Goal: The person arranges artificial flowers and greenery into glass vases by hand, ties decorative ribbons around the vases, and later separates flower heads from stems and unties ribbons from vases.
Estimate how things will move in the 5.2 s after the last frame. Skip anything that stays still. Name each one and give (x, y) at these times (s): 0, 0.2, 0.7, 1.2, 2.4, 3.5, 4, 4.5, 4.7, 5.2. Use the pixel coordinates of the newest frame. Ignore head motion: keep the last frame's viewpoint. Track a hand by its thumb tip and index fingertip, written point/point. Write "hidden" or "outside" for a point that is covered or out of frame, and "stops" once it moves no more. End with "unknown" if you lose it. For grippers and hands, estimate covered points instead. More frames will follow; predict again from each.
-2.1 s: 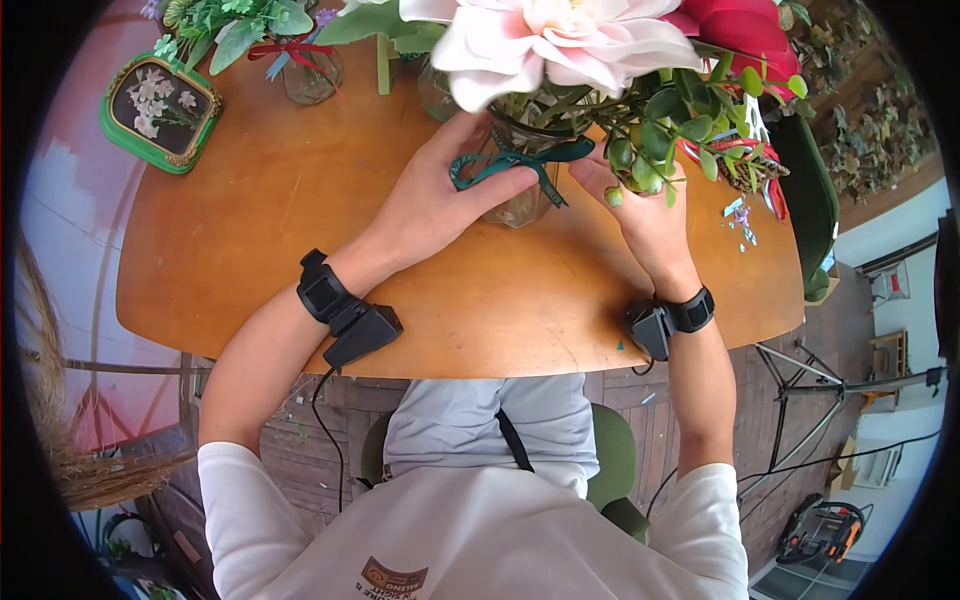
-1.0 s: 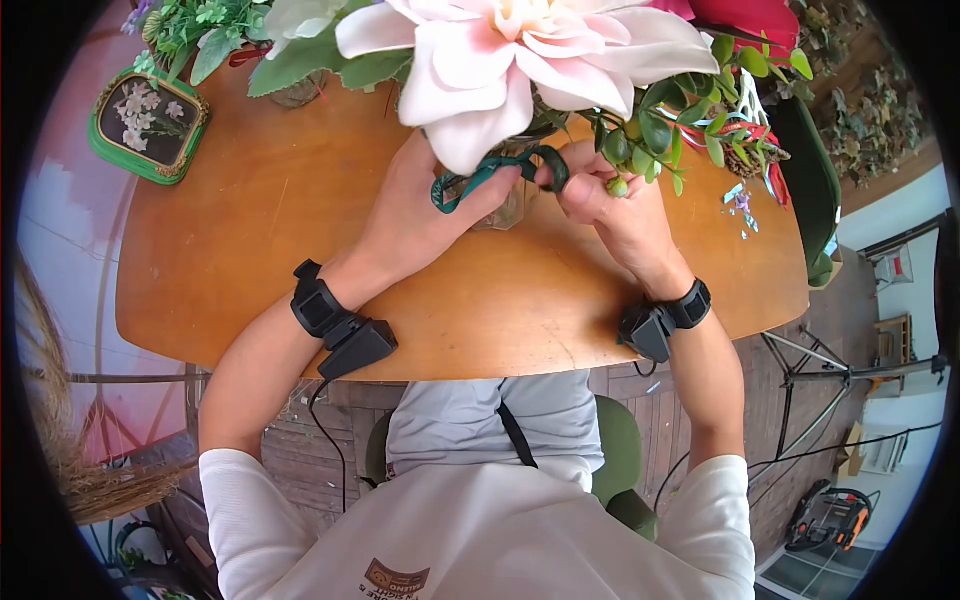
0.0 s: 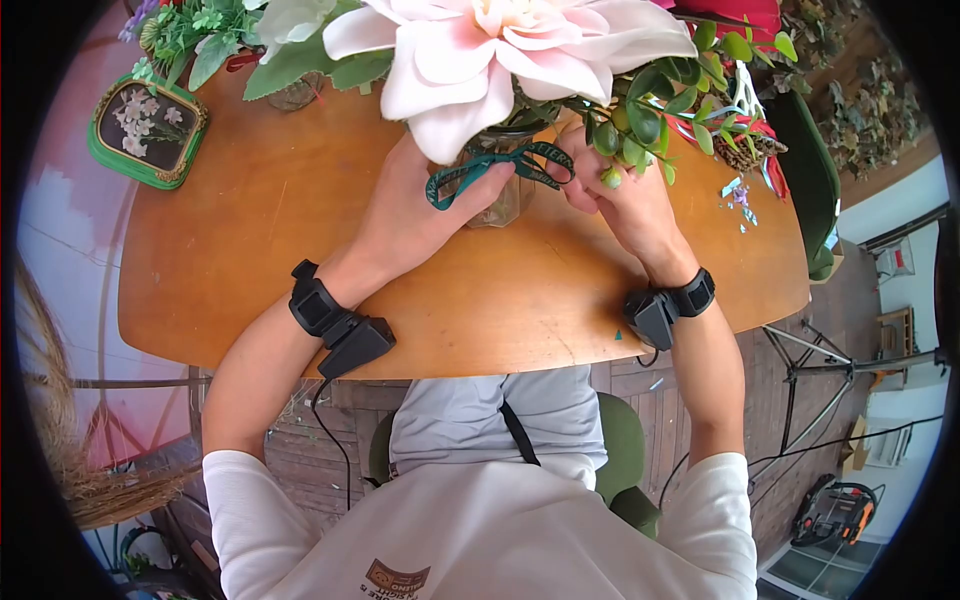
teal printed ribbon: (507, 157) (505, 158) (502, 157) (501, 158) (489, 157) (491, 157) (487, 158) (484, 156) (483, 155) (478, 149)
right hand: (574, 167)/(555, 160) (566, 170)/(555, 162) (564, 151)/(563, 155) (558, 148)/(559, 139) (599, 122)/(541, 133) (583, 135)/(541, 144) (580, 135)/(547, 135) (535, 166)/(545, 184) (525, 178)/(559, 189) (519, 199)/(547, 186)

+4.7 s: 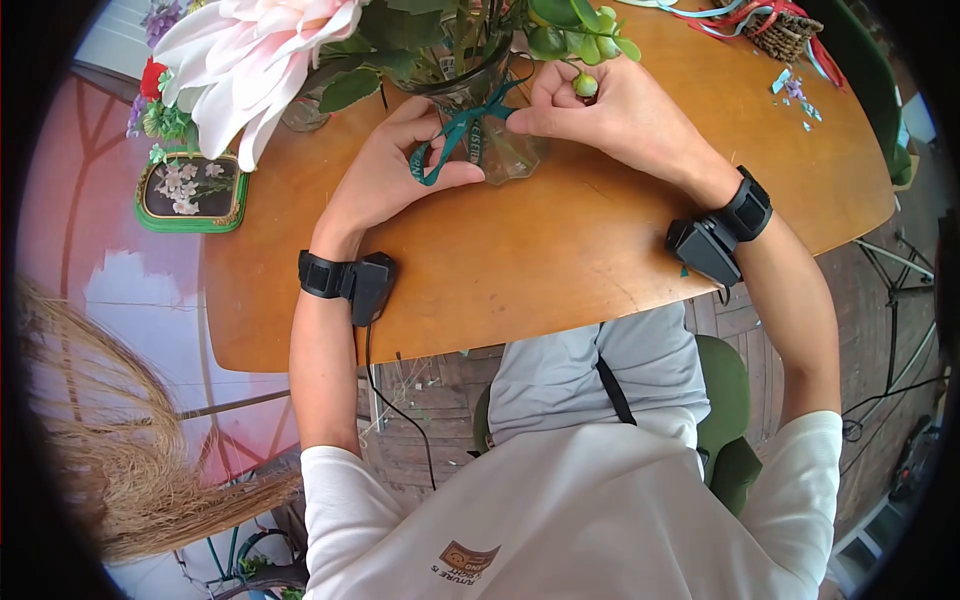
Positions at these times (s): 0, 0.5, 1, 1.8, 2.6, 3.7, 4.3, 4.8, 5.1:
teal printed ribbon: (477, 112) (471, 108) (472, 109) (470, 111) (463, 114) (462, 116) (462, 115) stops
left hand: (482, 181)/(426, 167) (492, 174)/(462, 88) (477, 172)/(441, 77) (455, 155)/(443, 134) (399, 133)/(397, 115) (420, 151)/(424, 145) (428, 161)/(430, 158) (380, 92)/(412, 109) (364, 85)/(395, 101)
right hand: (519, 121)/(569, 122) (524, 144)/(558, 122) (531, 109)/(546, 130) (537, 136)/(537, 134) (519, 133)/(548, 82) (486, 121)/(485, 52) stops

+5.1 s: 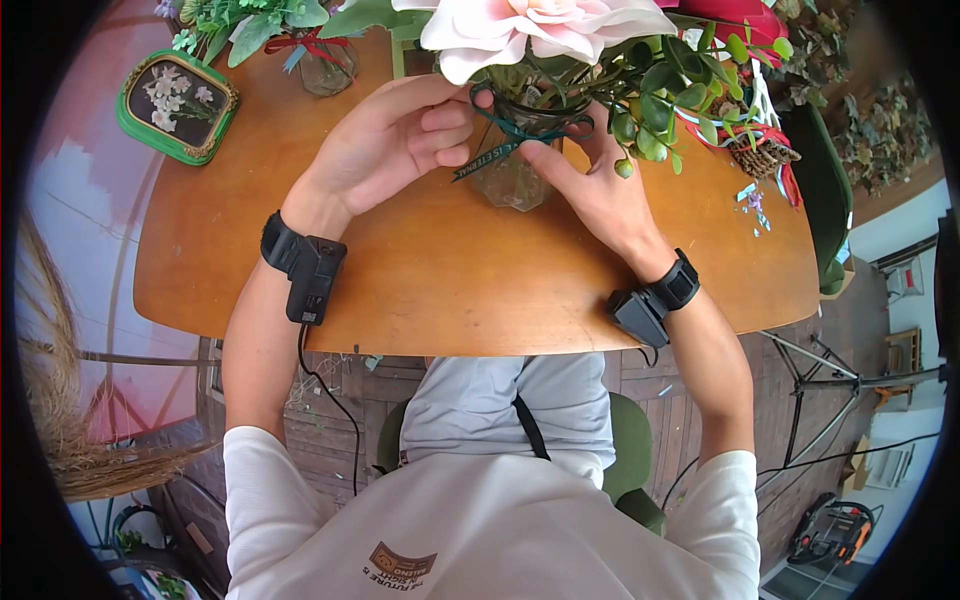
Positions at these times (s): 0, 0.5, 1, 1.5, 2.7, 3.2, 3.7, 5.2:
left hand: (454, 77)/(476, 105) (451, 85)/(470, 108) (444, 81)/(472, 80) (446, 125)/(454, 115) (473, 117)/(464, 126) (471, 103)/(468, 98) (448, 116)/(467, 112) (456, 101)/(476, 109)

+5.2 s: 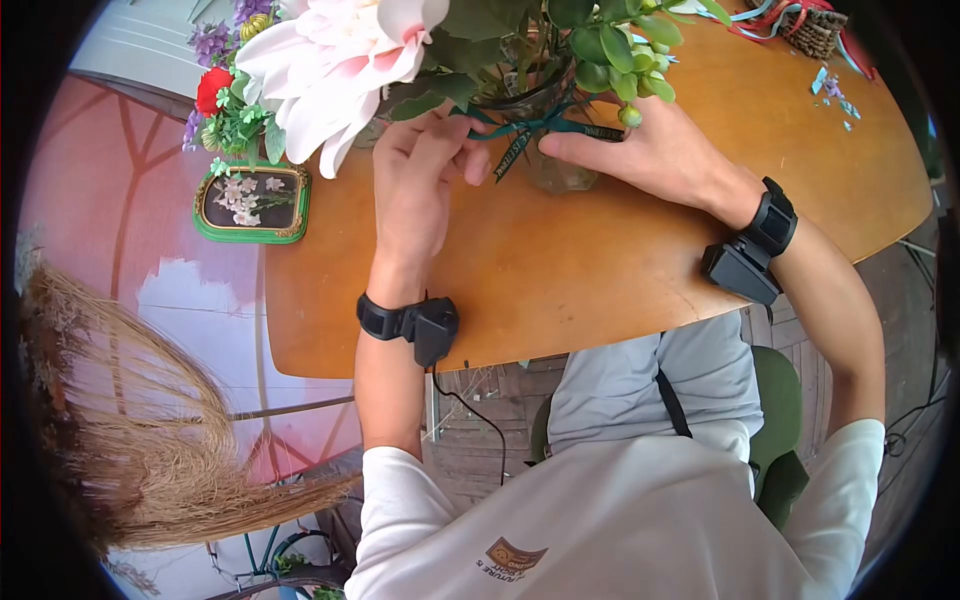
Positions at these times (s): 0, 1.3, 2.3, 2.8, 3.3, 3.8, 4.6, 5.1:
left hand: (447, 122)/(476, 117) (433, 131)/(453, 128) (503, 163)/(501, 128) (489, 147)/(490, 143) (484, 148)/(489, 119) (486, 150)/(487, 132) (445, 139)/(465, 144) (406, 120)/(439, 129)
right hand: (553, 152)/(554, 88) (553, 149)/(560, 82) (548, 135)/(554, 87) stops

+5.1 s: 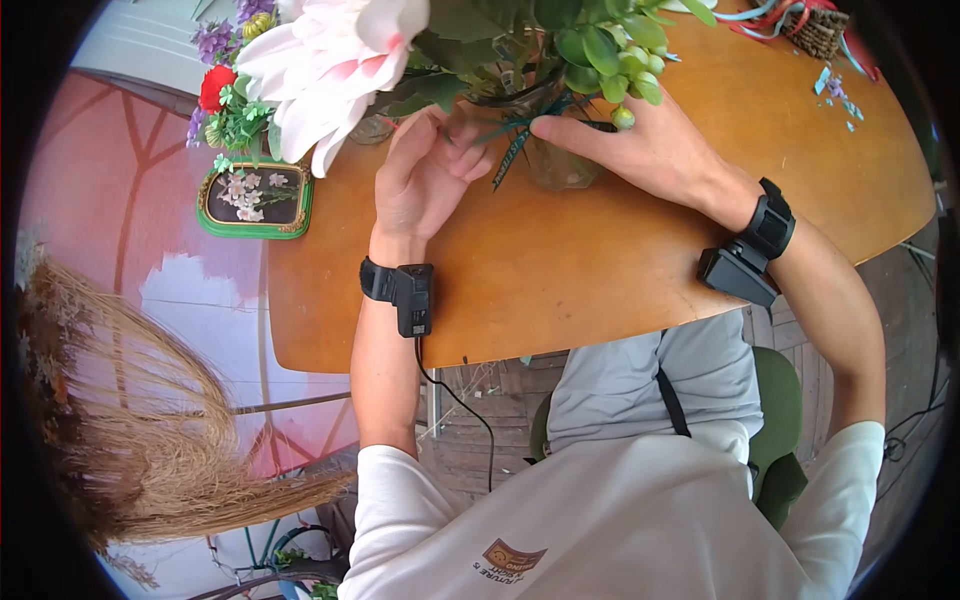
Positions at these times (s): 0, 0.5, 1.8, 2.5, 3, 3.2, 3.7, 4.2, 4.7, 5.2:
teal printed ribbon: (523, 124) (486, 135) (495, 140) (514, 131) (518, 130) (516, 132) (529, 131) stops
left hand: (406, 119)/(439, 128) (437, 146)/(459, 142) (443, 146)/(471, 148) (434, 127)/(471, 123) (506, 149)/(499, 161) (520, 156)/(508, 165) (526, 158)/(505, 171) (525, 166)/(510, 171) (526, 165)/(509, 171) (529, 172)/(505, 173)
right hand: (546, 135)/(552, 88) (597, 110)/(590, 72) (614, 78)/(638, 96) (608, 72)/(615, 94) (584, 114)/(585, 117) (580, 130)/(633, 135) (579, 148)/(618, 130) (591, 158)/(620, 130) (590, 146)/(625, 132) (598, 159)/(622, 132)

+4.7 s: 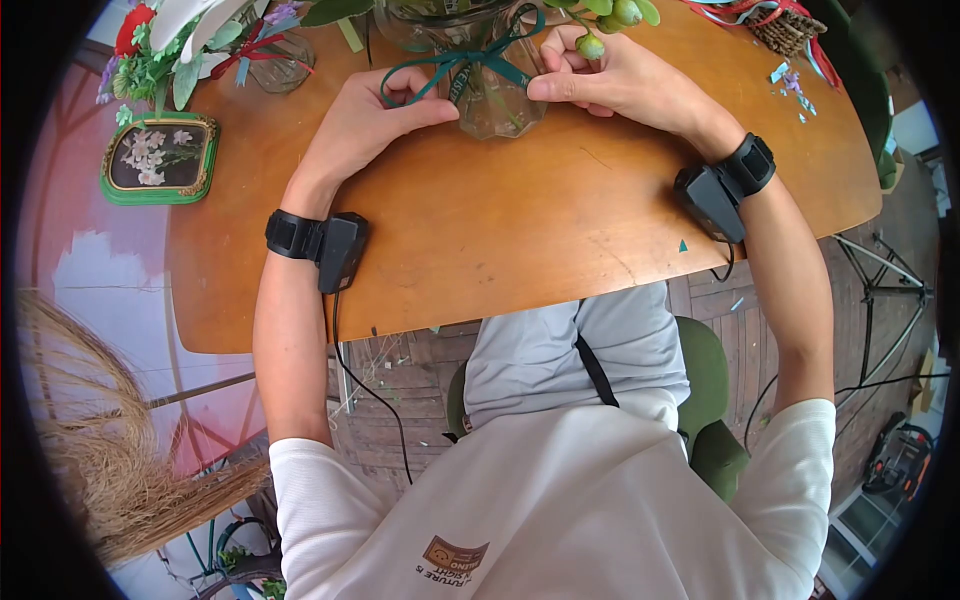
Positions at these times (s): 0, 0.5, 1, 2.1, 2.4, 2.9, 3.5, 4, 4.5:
teal printed ribbon: (471, 57) (477, 56) (465, 56) (467, 55) (457, 52) (437, 56) (413, 61) stops
light blue ribbon: outside outside outside outside outside outside outside outside (725, 47)
left hand: (451, 110)/(431, 117) (455, 118)/(427, 119) (457, 136)/(424, 123) (460, 135)/(422, 118) (462, 135)/(436, 104) (443, 120)/(434, 82) (445, 124)/(441, 73) (449, 121)/(445, 74) (432, 121)/(423, 76)
right hand: (529, 91)/(570, 82) (536, 107)/(566, 82) (555, 126)/(560, 90) (552, 112)/(563, 85) (549, 115)/(572, 98) (547, 114)/(551, 68) outside outside outside

